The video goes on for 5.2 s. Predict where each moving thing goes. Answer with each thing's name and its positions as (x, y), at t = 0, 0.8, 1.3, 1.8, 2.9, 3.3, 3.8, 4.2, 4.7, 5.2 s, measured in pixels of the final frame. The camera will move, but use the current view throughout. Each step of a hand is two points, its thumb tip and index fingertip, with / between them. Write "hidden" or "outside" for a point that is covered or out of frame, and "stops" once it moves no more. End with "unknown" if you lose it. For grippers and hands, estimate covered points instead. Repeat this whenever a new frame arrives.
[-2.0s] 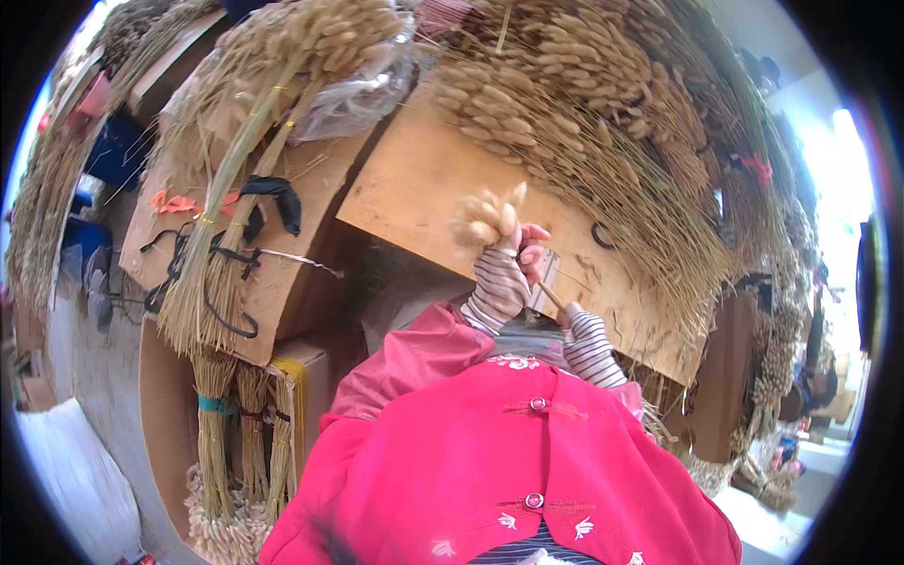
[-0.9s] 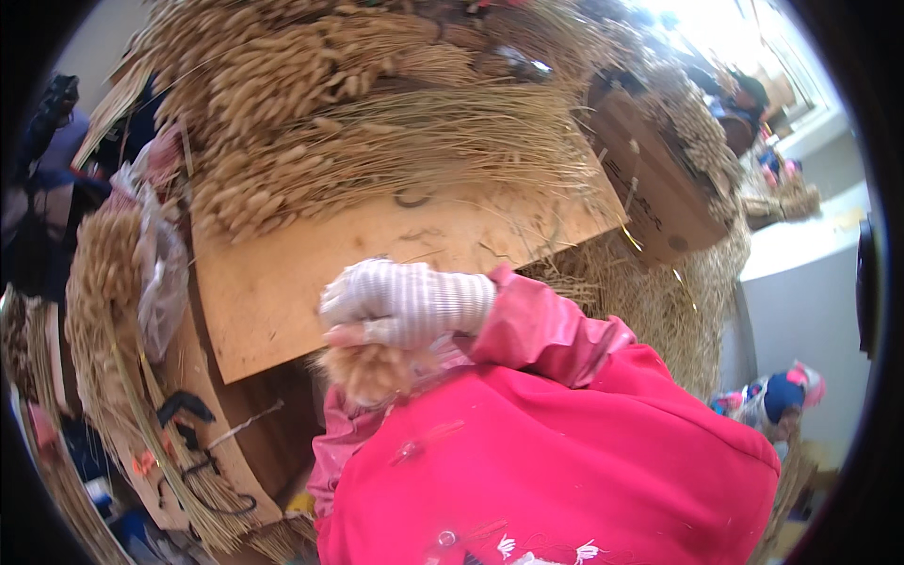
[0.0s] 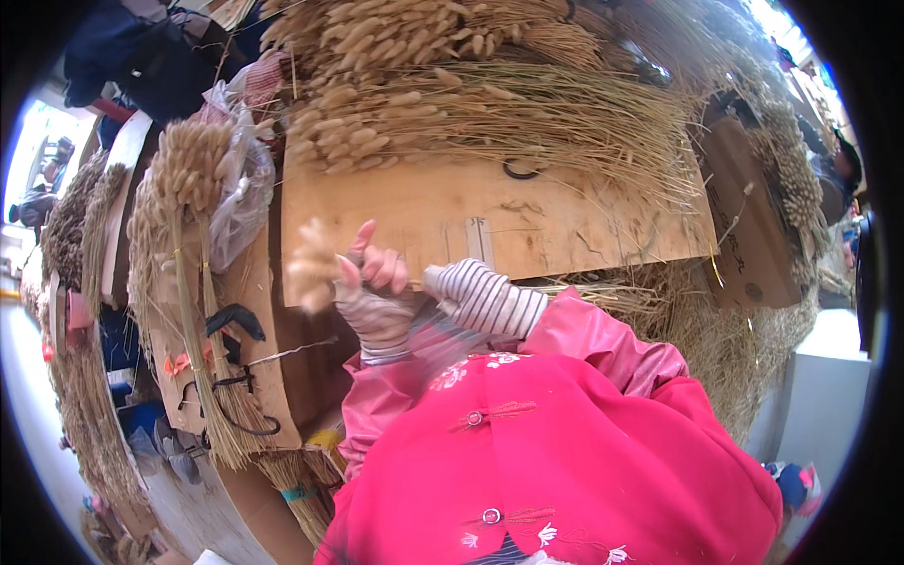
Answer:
bunch of dried bunny tail grass: (370, 277) (397, 288) (396, 297) (385, 289) (378, 294) (381, 293) (385, 293) (387, 292) (382, 290) (375, 295)
left hand: (341, 261)/(369, 224) (393, 257)/(411, 240) (395, 257)/(406, 246) (381, 253)/(394, 253) (367, 260)/(380, 248) (379, 257)/(386, 248) (385, 254)/(394, 246) (387, 253)/(393, 245) (384, 253)/(393, 245) (379, 262)/(384, 257)
right hand: (435, 297)/(429, 291) (495, 169)/(491, 142) (496, 207)/(497, 195) (512, 245)/(509, 238) (479, 251)/(475, 241) (550, 97)/(559, 72) (476, 187)/(467, 157) (442, 219)/(439, 202) (436, 242)/(431, 230) (457, 237)/(460, 230)

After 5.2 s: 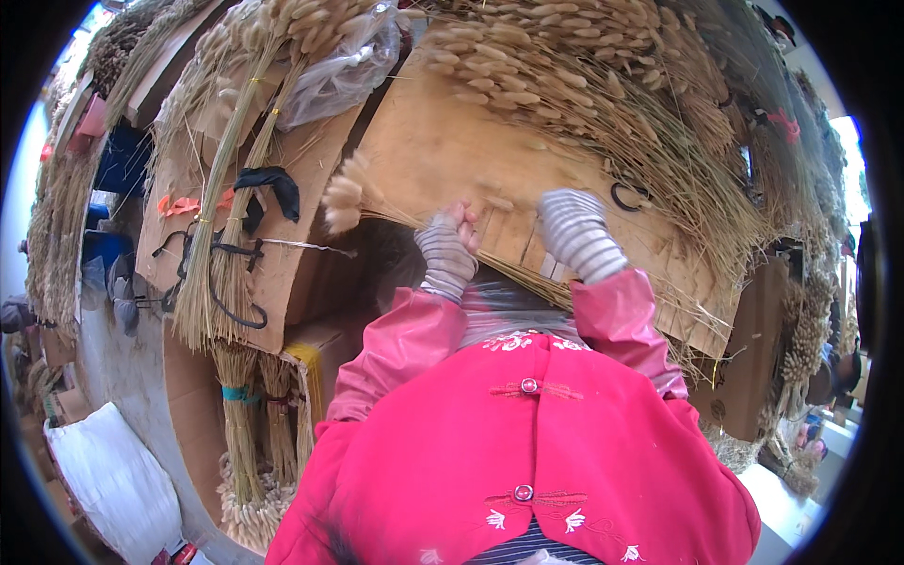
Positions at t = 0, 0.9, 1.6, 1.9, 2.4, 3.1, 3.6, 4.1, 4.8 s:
left hand: (458, 204)/(463, 202) (456, 201)/(465, 202) (468, 198)/(478, 199) (468, 196)/(478, 198) (477, 198)/(486, 204) (478, 196)/(491, 202) (482, 200)/(494, 204) (489, 204)/(500, 209) (483, 196)/(498, 200)
right hand: (542, 223)/(546, 218) (491, 186)/(498, 179) (516, 206)/(526, 211) (513, 236)/(519, 231) (479, 177)/(482, 179) (509, 195)/(515, 208) (490, 169)/(500, 174) (486, 177)/(490, 186) (512, 209)/(517, 212)

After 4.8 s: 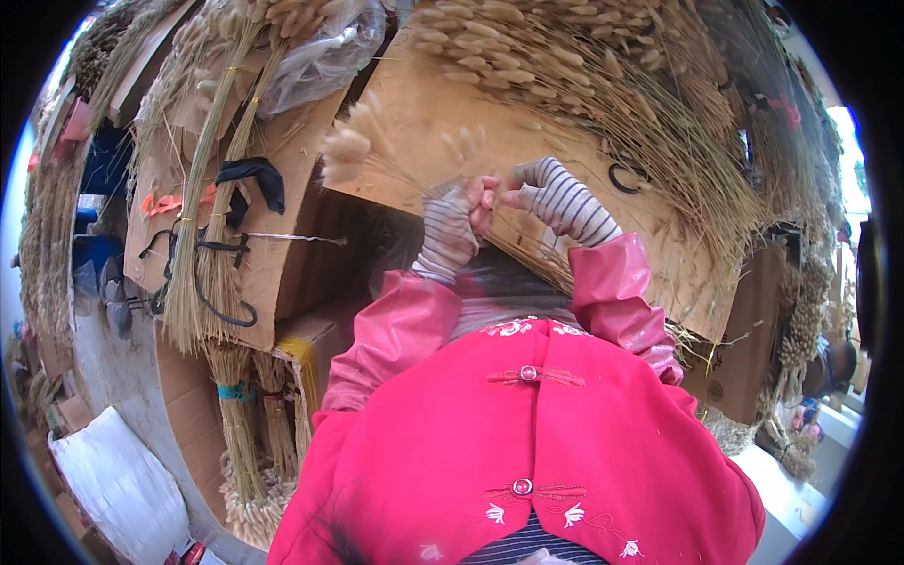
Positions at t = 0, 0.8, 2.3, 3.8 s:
left hand: (477, 178)/(493, 183) (477, 174)/(492, 177) (470, 175)/(485, 176) (458, 177)/(469, 181)
right hand: (507, 192)/(512, 195) (524, 223)/(536, 224) (583, 236)/(597, 234) (578, 264)/(573, 249)

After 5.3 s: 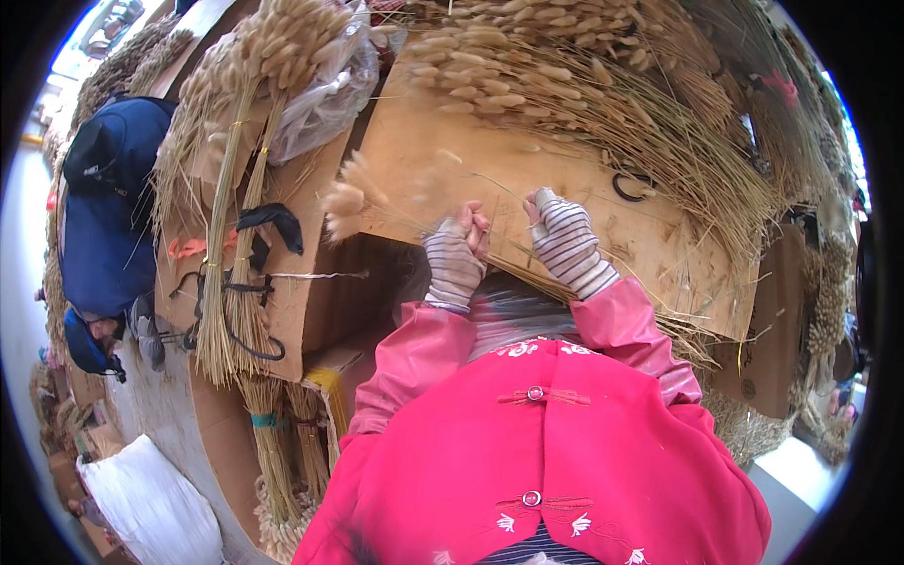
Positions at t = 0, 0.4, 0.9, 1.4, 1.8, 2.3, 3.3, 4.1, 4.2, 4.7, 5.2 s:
left hand: (463, 207)/(474, 206) (460, 209)/(468, 208) (455, 208)/(468, 207) (474, 203)/(497, 207) (470, 206)/(482, 202) (458, 203)/(473, 199) (456, 206)/(465, 210) (462, 207)/(469, 207) stops
right hand: (531, 210)/(538, 205) (549, 170)/(560, 156) (500, 181)/(505, 172) (485, 168)/(484, 171) (498, 183)/(504, 175) (596, 196)/(603, 197) (629, 168)/(645, 156) (610, 216)/(611, 196) (610, 222)/(611, 200) (624, 161)/(629, 157) (567, 191)/(574, 190)

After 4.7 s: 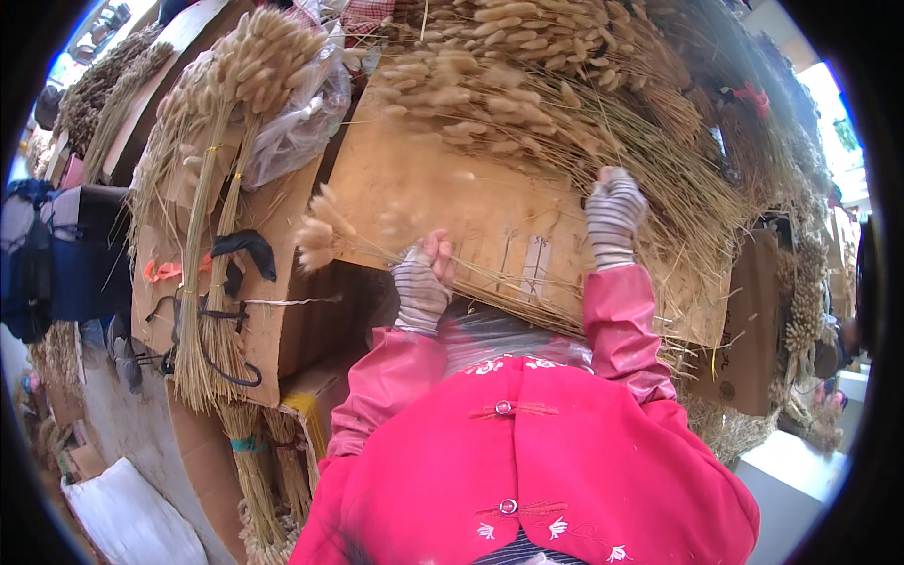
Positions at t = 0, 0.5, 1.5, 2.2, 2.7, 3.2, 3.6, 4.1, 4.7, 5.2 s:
bunch of dried bunny tail grass: (410, 268) (411, 262) (411, 257) (412, 255) stops
left hand: (428, 231)/(440, 233) (433, 230)/(444, 230) (441, 231)/(448, 237) (442, 229)/(459, 230) (443, 223)/(455, 223) (462, 249)/(462, 233) (449, 232)/(469, 237) (439, 222)/(464, 221) (439, 225)/(460, 222) (438, 225)/(455, 223)
right hand: (591, 181)/(596, 177) (535, 214)/(542, 212) (516, 263)/(521, 265) (458, 197)/(465, 197) (463, 287)/(467, 273) (432, 257)/(440, 249) (445, 203)/(456, 209) (479, 250)/(487, 241) (538, 240)/(538, 235) (483, 258)/(492, 243)

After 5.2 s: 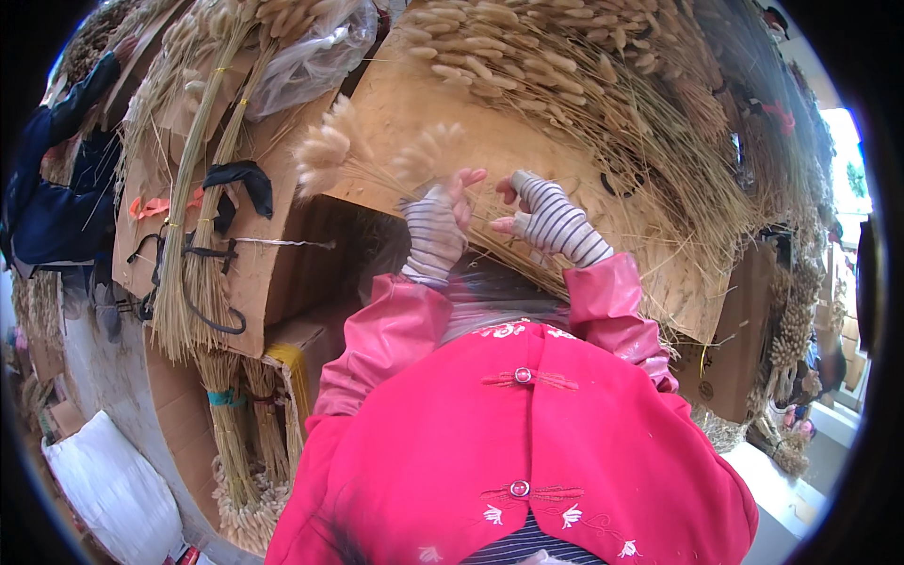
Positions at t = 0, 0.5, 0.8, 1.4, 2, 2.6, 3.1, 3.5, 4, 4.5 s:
left hand: (455, 174)/(473, 175) (453, 173)/(473, 174) (451, 171)/(464, 174) (438, 170)/(443, 172) (437, 171)/(442, 172) (437, 170)/(444, 173) (452, 172)/(458, 174) (475, 174)/(486, 179) (431, 169)/(441, 174) (441, 170)/(449, 170)
right hand: (499, 215)/(509, 201) (498, 209)/(513, 209) (513, 195)/(519, 210) (545, 230)/(554, 238) (618, 243)/(633, 243) (545, 233)/(552, 227) (557, 211)/(570, 205) (513, 235)/(511, 231) (597, 232)/(603, 224) (492, 216)/(495, 211)

